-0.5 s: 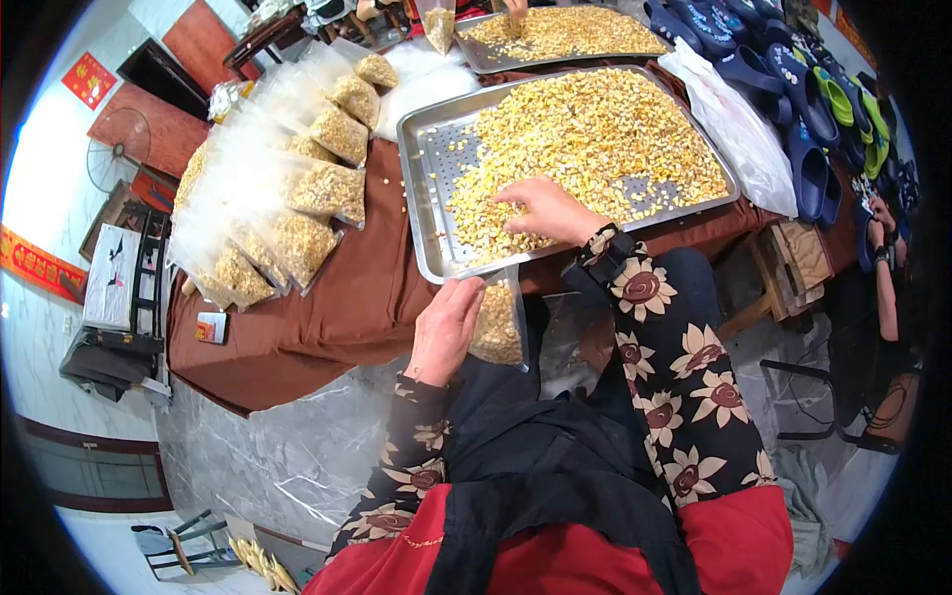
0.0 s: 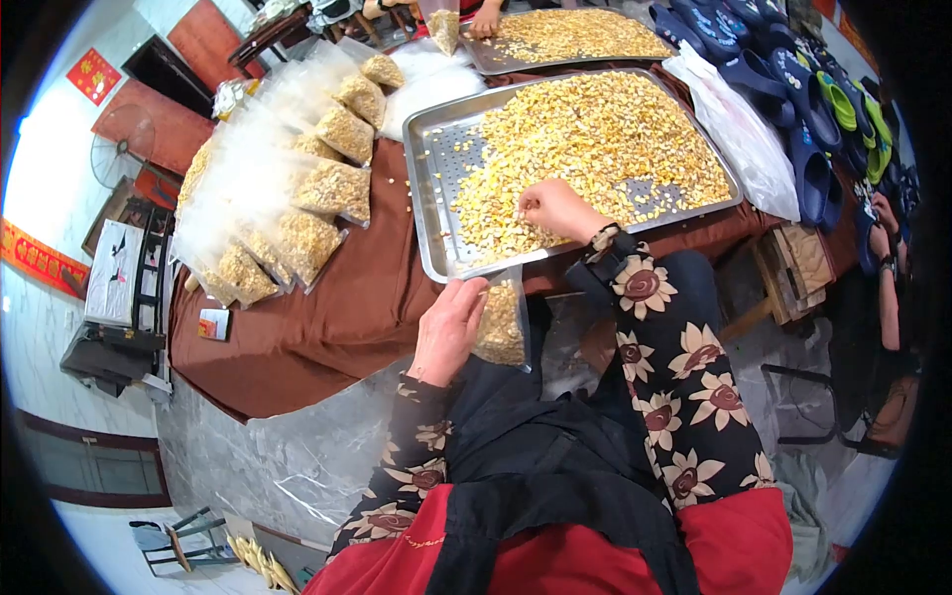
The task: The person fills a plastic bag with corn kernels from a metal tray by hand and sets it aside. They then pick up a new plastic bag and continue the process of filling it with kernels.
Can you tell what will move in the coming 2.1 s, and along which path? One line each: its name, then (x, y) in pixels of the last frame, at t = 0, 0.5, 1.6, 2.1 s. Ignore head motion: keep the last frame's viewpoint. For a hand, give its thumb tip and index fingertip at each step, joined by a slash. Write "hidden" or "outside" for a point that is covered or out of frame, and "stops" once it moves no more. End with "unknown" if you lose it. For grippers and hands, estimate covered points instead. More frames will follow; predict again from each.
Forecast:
clear plastic bag of corn kernels: (500, 321) (494, 320) (300, 298) (266, 277)
left hand: (484, 299)/(485, 286) (483, 300)/(484, 285) (251, 260)/(253, 259) (226, 250)/(220, 243)
right hand: (525, 214)/(520, 209) (494, 272)/(485, 269) (523, 201)/(516, 205) (516, 210)/(511, 214)

